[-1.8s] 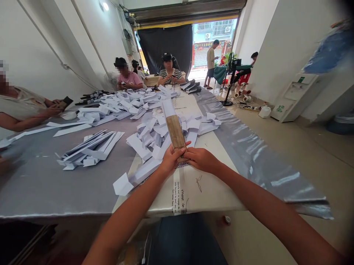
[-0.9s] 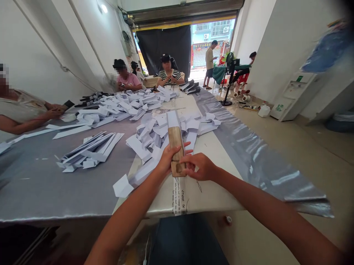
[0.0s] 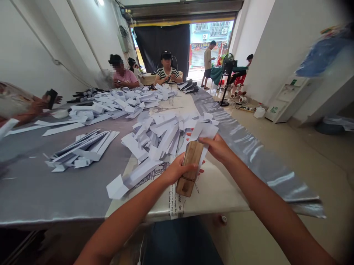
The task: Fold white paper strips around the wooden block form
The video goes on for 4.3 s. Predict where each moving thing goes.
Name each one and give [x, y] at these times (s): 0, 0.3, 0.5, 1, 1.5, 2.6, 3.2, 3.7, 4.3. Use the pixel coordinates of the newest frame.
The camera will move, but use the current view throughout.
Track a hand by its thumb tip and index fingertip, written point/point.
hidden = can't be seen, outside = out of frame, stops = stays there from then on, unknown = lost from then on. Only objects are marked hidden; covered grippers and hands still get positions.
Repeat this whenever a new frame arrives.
wooden block: [190, 168] [193, 170] [192, 169] [183, 172] [181, 175] [182, 173] [179, 171] [176, 165] [174, 176]
white paper strip: [203, 136] [207, 136] [208, 137] [191, 148] [190, 152] [189, 153] [189, 156] [185, 159] [186, 174]
left hand: [198, 165]/[198, 156] [203, 170]/[202, 158] [202, 166]/[201, 158] [190, 155]/[199, 158] [186, 149]/[198, 160] [180, 149]/[198, 164] [177, 148]/[196, 161] [175, 146]/[191, 159] [187, 158]/[193, 177]
right hand: [199, 138]/[192, 132] [197, 140]/[197, 133] [198, 136]/[199, 130] [199, 149]/[183, 148] [192, 158]/[182, 140] [191, 143]/[188, 143] [191, 143]/[190, 139] [191, 145]/[185, 143] [197, 159]/[193, 156]

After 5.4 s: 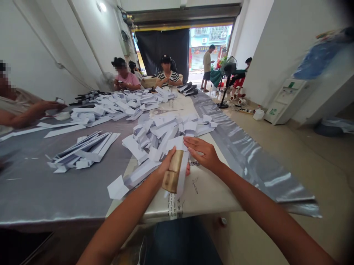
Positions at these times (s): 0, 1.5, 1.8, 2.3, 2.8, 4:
wooden block: [173, 170] [194, 153] [201, 155] [207, 156] [208, 156] [185, 181]
white paper strip: [183, 160] [188, 159] [199, 163] [203, 164] [203, 163] [188, 158]
left hand: [176, 148]/[189, 163] [174, 148]/[177, 138] [179, 149]/[181, 142] [182, 154]/[184, 152] [181, 152]/[186, 146] [183, 151]/[194, 161]
right hand: [191, 150]/[182, 143] [187, 144]/[180, 141] [192, 151]/[186, 152] [196, 150]/[186, 152] [198, 149]/[188, 149] [185, 149]/[178, 150]

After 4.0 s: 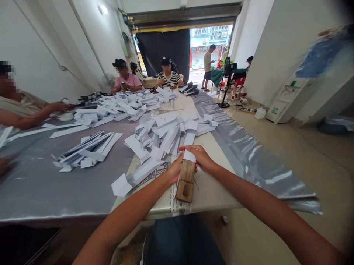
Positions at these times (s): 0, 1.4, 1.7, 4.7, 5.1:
wooden block: [186, 179] [187, 179] [185, 179] [197, 170] [194, 168]
white paper strip: [189, 156] [191, 156] [190, 157] [202, 149] [200, 147]
left hand: [184, 149]/[195, 159] [185, 151]/[197, 160] [186, 153]/[196, 162] [184, 148]/[188, 151] [192, 147]/[207, 157]
right hand: [187, 148]/[180, 148] [187, 149]/[182, 153] [186, 150]/[183, 155] [200, 141]/[198, 147] [199, 138]/[192, 142]

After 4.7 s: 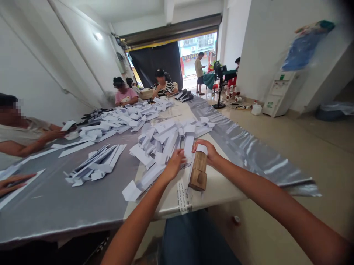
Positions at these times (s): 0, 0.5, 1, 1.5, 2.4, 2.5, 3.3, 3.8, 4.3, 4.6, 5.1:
wooden block: [199, 169] [196, 167] [198, 170] [197, 171] [187, 170] [187, 169] [190, 160] [195, 164] [199, 166] stops
white paper strip: [201, 149] [199, 148] [199, 150] [200, 149] [193, 148] [193, 148] [184, 161] [188, 158] [167, 124] [166, 122] hidden
left hand: [185, 150]/[189, 153] [192, 149]/[207, 156] [193, 151]/[206, 158] [194, 152]/[208, 158] [190, 148]/[203, 155] [190, 148]/[202, 154] [175, 149]/[190, 151] [178, 146]/[195, 150] [156, 112]/[166, 114] [163, 109]/[157, 108] [142, 190]/[131, 172]
right hand: [198, 142]/[197, 147] [197, 140]/[192, 144] [196, 141]/[191, 146] [200, 136]/[193, 150] [197, 141]/[187, 148] [197, 140]/[186, 146] [192, 155]/[191, 146] [196, 179]/[198, 162] [208, 178]/[207, 163] stops

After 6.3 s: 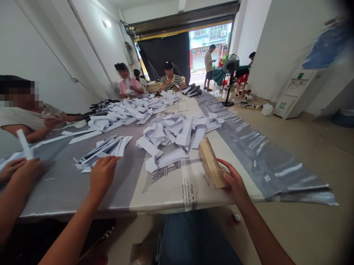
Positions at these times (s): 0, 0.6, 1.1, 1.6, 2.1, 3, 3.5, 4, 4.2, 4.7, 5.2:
wooden block: [211, 163] [211, 162] [209, 164] [209, 163] [215, 155] [221, 154] [206, 152] [220, 150] [221, 150] [213, 153] [207, 151]
white paper strip: [115, 151] [147, 157] [147, 156] [144, 151] [180, 138] [196, 142] [191, 140] [201, 142] [202, 142] [199, 143] [199, 154]
left hand: [117, 165]/[122, 160] [144, 182]/[141, 178] [144, 174]/[141, 172] [142, 170]/[140, 168] [180, 161]/[181, 164] [206, 158]/[206, 155] [208, 161]/[208, 159] [211, 161]/[211, 158] [213, 161]/[211, 157] [207, 157]/[209, 156] [203, 150]/[220, 156]
right hand: [223, 173]/[218, 161] [221, 174]/[218, 160] [219, 174]/[215, 162] [221, 174]/[216, 162] [225, 169]/[219, 161] [220, 175]/[223, 159] [211, 171]/[214, 157] [224, 165]/[224, 155] [227, 165]/[224, 156] [219, 171]/[219, 160] [208, 176]/[210, 157]

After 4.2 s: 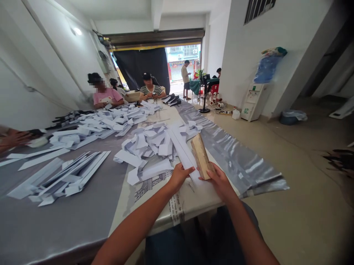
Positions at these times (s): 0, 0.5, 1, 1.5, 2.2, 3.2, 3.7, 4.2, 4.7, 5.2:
wooden block: [201, 157] [195, 161] [189, 159] stops
white paper strip: [184, 151] [181, 152] [182, 164] [184, 171] [186, 173] stops
left hand: [195, 168]/[194, 165] [190, 166]/[191, 164] [186, 159]/[202, 163] [185, 159]/[201, 163] [186, 160]/[203, 166] [187, 161]/[202, 166] [187, 161]/[201, 165] [187, 161]/[202, 166] [187, 161]/[201, 165] [190, 162]/[201, 164]
right hand: [207, 170]/[204, 162] [201, 178]/[201, 166] [192, 184]/[192, 165] [197, 179]/[194, 170] [198, 180]/[194, 173] [198, 181]/[194, 174] stops

